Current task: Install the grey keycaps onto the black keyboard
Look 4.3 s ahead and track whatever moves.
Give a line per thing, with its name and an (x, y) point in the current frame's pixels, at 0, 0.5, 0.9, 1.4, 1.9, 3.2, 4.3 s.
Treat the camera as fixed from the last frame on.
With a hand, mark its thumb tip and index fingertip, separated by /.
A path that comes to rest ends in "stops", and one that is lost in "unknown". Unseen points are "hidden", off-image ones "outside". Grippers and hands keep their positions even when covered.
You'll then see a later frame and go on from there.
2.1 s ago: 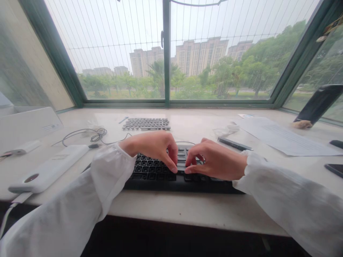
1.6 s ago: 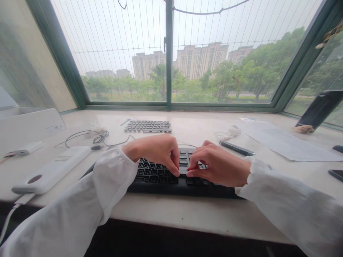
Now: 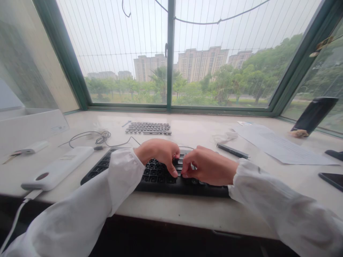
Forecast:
left hand: (176, 178)/(174, 162) (175, 165)/(168, 160) (174, 168)/(171, 167) (174, 179)/(171, 170) (173, 173)/(172, 170) (175, 169)/(175, 169) (177, 166)/(175, 165)
right hand: (188, 174)/(185, 177) (187, 161)/(186, 164) (186, 170)/(186, 174) (185, 169)/(186, 170) (184, 172)/(185, 174) (185, 168)/(184, 171) (184, 164)/(184, 167)

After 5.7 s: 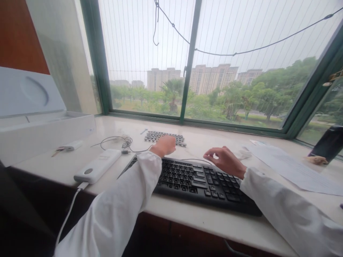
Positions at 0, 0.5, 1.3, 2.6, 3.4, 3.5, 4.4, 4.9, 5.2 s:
medium grey keycap: hidden (184, 145) (195, 177) (194, 186) (195, 187) stops
left hand: (175, 148)/(174, 149) (177, 147)/(177, 146) (193, 180)/(190, 176) (192, 188)/(190, 184) (193, 188)/(191, 184) (192, 188)/(190, 184) (194, 191)/(191, 184) stops
right hand: (205, 155)/(205, 158) (185, 145)/(185, 143) (197, 181)/(194, 182) (198, 190)/(198, 193) (200, 190)/(199, 194) (200, 189)/(200, 195) (201, 192)/(198, 196) (203, 193)/(200, 199) (203, 193)/(200, 199)

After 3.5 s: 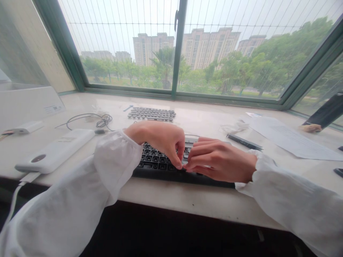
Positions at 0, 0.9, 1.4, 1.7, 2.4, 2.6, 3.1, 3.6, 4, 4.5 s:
left hand: (181, 168)/(179, 163) (182, 171)/(180, 163) (180, 171)/(179, 165) (180, 170)/(181, 166) (182, 172)/(179, 167) (186, 175)/(184, 172) (177, 163)/(175, 160) (174, 139)/(173, 141) (170, 130)/(170, 132) (163, 125)/(160, 126)
right hand: (191, 169)/(190, 175) (191, 172)/(188, 177) (193, 173)/(190, 179) (194, 172)/(190, 180) (192, 174)/(190, 182) (193, 176)/(190, 184) (199, 152)/(197, 153) (186, 164)/(185, 170) stops

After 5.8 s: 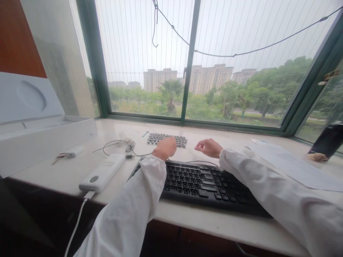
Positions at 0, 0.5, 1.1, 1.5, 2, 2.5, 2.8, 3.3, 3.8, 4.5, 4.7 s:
small grey keycap: hidden (185, 146) (197, 169) (195, 187) (195, 190) stops
left hand: (172, 143)/(172, 140) (176, 145)/(174, 145) (196, 174)/(196, 169) (193, 187)/(192, 185) (192, 189)/(191, 186) (194, 192)/(188, 187) (195, 192)/(188, 187) (196, 192)/(189, 186) (194, 190)/(191, 187) (194, 193)/(192, 190) (196, 193)/(192, 191)
right hand: (196, 148)/(196, 150) (185, 147)/(186, 146) (200, 172)/(198, 172) (197, 190)/(196, 190) (198, 194)/(197, 192) (198, 195)/(198, 193) (199, 194)/(197, 193) (200, 195)/(199, 195) (200, 196)/(199, 196) (201, 192)/(199, 198) (201, 192)/(198, 200)

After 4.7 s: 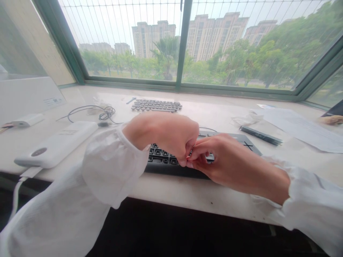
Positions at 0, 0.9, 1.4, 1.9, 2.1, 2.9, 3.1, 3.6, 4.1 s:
small grey keycap: hidden hidden hidden hidden hidden (178, 109) (178, 110) (186, 120) (190, 132)
left hand: (186, 164)/(181, 162) (176, 119)/(171, 118) (169, 113)/(164, 114) (164, 114)/(159, 115) (163, 114)/(157, 115) (163, 113)/(160, 114) (163, 113)/(160, 114) (178, 118)/(173, 120) (190, 136)/(191, 132)
right hand: (193, 162)/(188, 172) (191, 156)/(188, 163) (193, 155)/(188, 161) (215, 123)/(212, 128) (215, 119)/(211, 125) (178, 109)/(180, 108) (177, 110)/(178, 108) (187, 120)/(188, 121) (192, 137)/(190, 135)

